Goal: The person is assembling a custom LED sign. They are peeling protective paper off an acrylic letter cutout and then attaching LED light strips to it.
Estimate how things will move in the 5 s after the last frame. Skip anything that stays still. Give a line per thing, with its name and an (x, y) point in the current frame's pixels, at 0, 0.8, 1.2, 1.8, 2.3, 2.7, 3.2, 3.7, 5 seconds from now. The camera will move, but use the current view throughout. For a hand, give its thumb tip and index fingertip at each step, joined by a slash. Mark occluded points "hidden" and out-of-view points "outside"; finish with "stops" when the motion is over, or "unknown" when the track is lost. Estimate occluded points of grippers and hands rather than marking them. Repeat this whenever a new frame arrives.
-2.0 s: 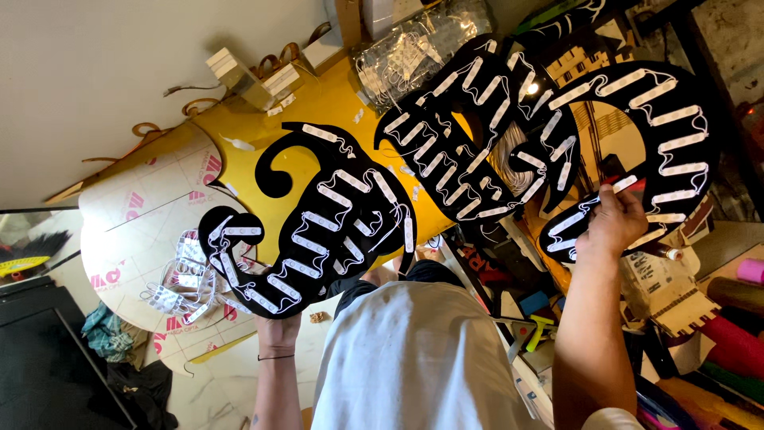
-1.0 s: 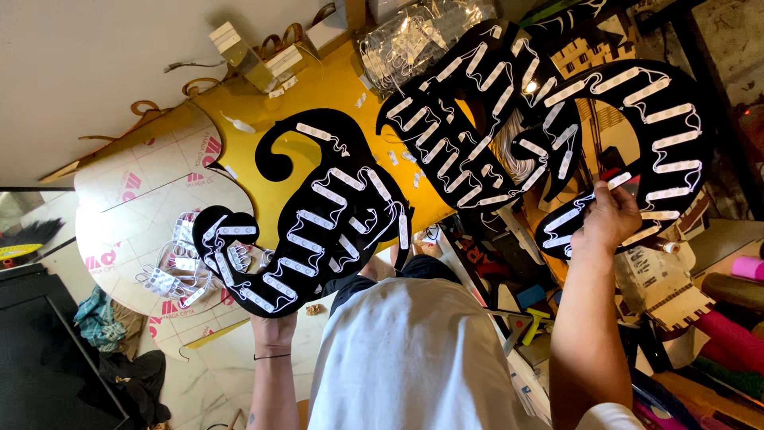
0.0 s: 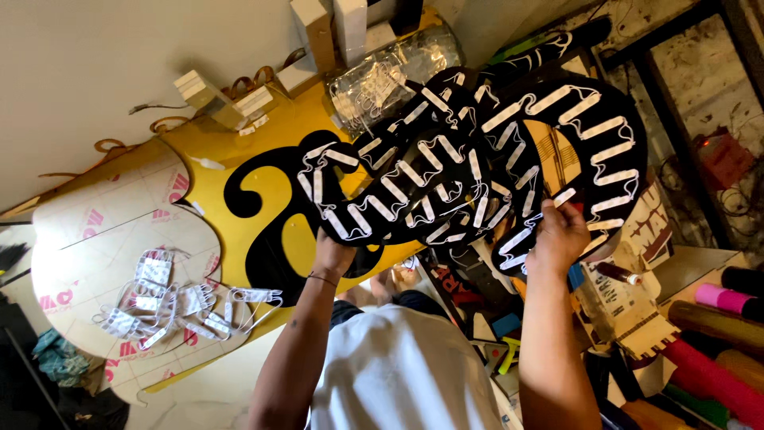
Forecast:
black ornate letter with LED modules: (394, 191) (415, 161) (417, 178) stops
black C-shaped letter with LED modules: (606, 155) (504, 142) (487, 147) (473, 139) stops
string of white LED modules: (167, 305) (167, 305) (167, 305) (112, 319) (87, 330) (103, 322) (106, 320) (100, 320) (124, 316)
left hand: (352, 221)/(349, 212) (393, 195)/(397, 205) (347, 237)/(350, 234) (225, 302)/(221, 298) (154, 300)/(162, 299) (190, 288)/(199, 287) (154, 296)/(159, 289) (154, 295)/(159, 292) (166, 305)/(171, 301)
right hand: (546, 200)/(557, 202) (448, 171)/(463, 170) (449, 198)/(467, 186) (355, 228)/(353, 210) (304, 273)/(306, 242) (247, 272)/(249, 257) (267, 288)/(262, 275) (265, 326)/(263, 300) (340, 286)/(343, 288)

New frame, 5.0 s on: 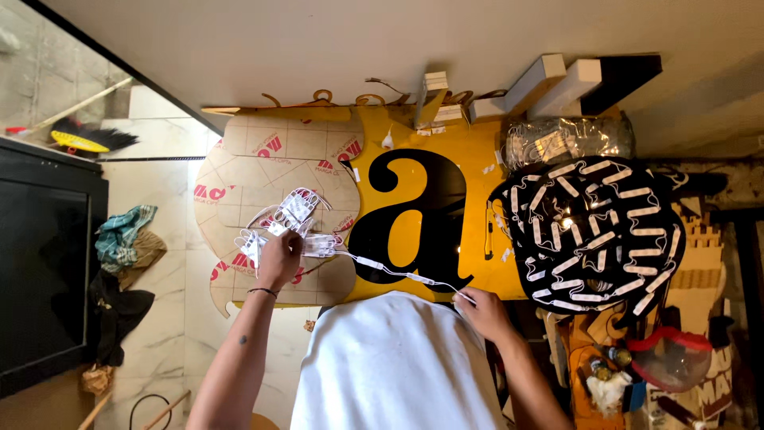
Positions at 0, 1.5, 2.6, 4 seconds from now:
string of white LED modules: (298, 233) (308, 246) (291, 236) (284, 227)
left hand: (299, 242)/(301, 240) (333, 268)/(334, 270) (414, 283)/(410, 283) (333, 235)/(333, 227)
right hand: (457, 296)/(455, 299) (496, 281)/(491, 279) (422, 292)/(414, 278) (453, 271)/(451, 249)

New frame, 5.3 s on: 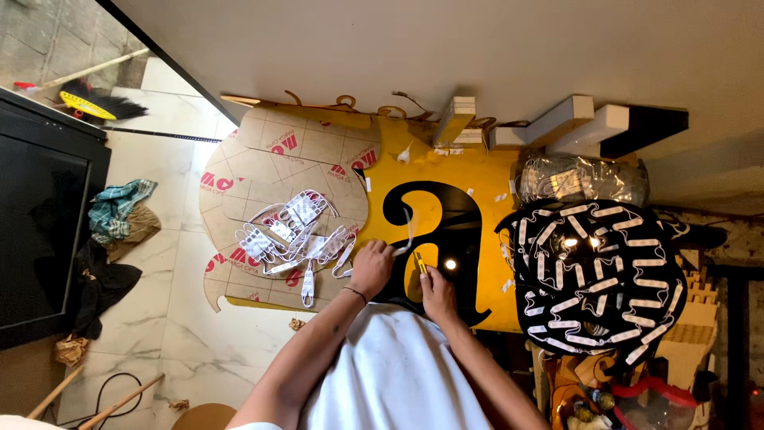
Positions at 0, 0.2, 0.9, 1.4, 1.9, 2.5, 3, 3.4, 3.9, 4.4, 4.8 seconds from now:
yellow utility knife: (420, 264) (414, 261) (395, 244) (395, 245) (404, 246) (486, 262) stops
short white wire offcut: (407, 225) (391, 217) (391, 220) (394, 219) (402, 212) (402, 212) (409, 197) hidden hidden hidden hidden
small strip of adhesive backing paper: hidden hidden hidden hidden hidden hidden hidden hidden hidden (394, 278) (444, 301)
left hand: (396, 256)/(392, 255) (380, 244)/(376, 245) (376, 243)/(374, 244) (377, 242)/(374, 244) (378, 245)/(374, 243) (356, 267)/(355, 260) (335, 291)/(335, 283) (352, 277)/(360, 264) (374, 281)/(387, 267) (386, 288)/(397, 276) (373, 281)/(379, 270)
right hand: (423, 272)/(423, 265) (416, 268)/(415, 254) (400, 254)/(395, 233) (401, 259)/(394, 234) (409, 259)/(408, 244) (419, 224)/(427, 219) (414, 203)/(411, 202) (493, 202)/(495, 199) (387, 270)/(389, 269) (398, 281)/(400, 287) (452, 300)/(451, 301)

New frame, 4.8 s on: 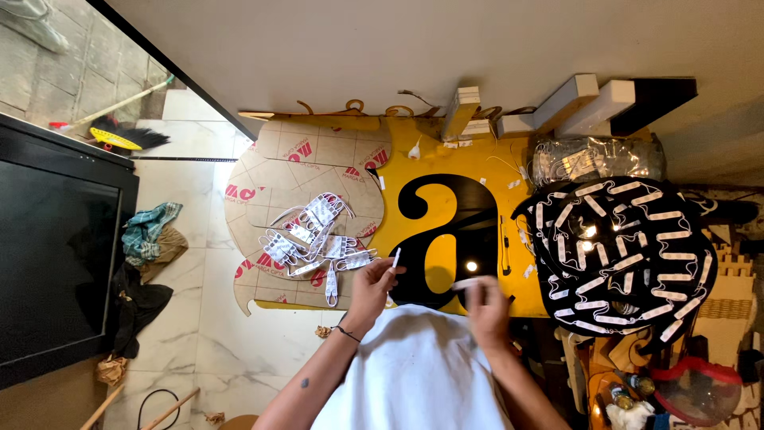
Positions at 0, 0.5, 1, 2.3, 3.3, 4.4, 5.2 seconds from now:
black acrylic letter a: (451, 232) (451, 232) (451, 232) (451, 232) (451, 232) (446, 226) (440, 246)
left hand: (393, 270)/(399, 259) (404, 225)/(420, 222) (398, 196)/(404, 188) (402, 185)/(402, 183) (406, 187)/(405, 184) (397, 274)/(398, 269) (380, 300)/(374, 297)
right hand: (473, 283)/(472, 285) (440, 229)/(440, 223) (420, 206)/(418, 203) (417, 206)/(416, 205) (415, 205)/(416, 206) (477, 284)/(487, 265) (451, 328)/(459, 310)

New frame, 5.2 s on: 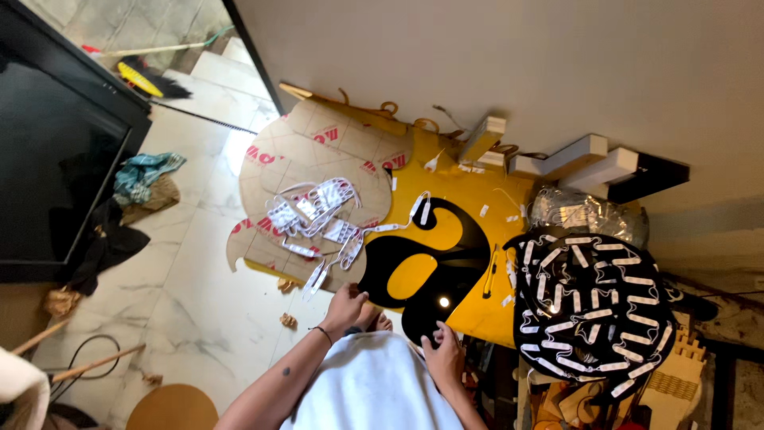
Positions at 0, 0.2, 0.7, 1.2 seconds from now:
left hand: (367, 292)/(361, 289) (356, 298)/(354, 295) (335, 292)/(340, 292) (346, 295)/(338, 288)
right hand: (425, 337)/(437, 322) (408, 349)/(432, 322) (444, 349)/(461, 319) (400, 362)/(413, 328)

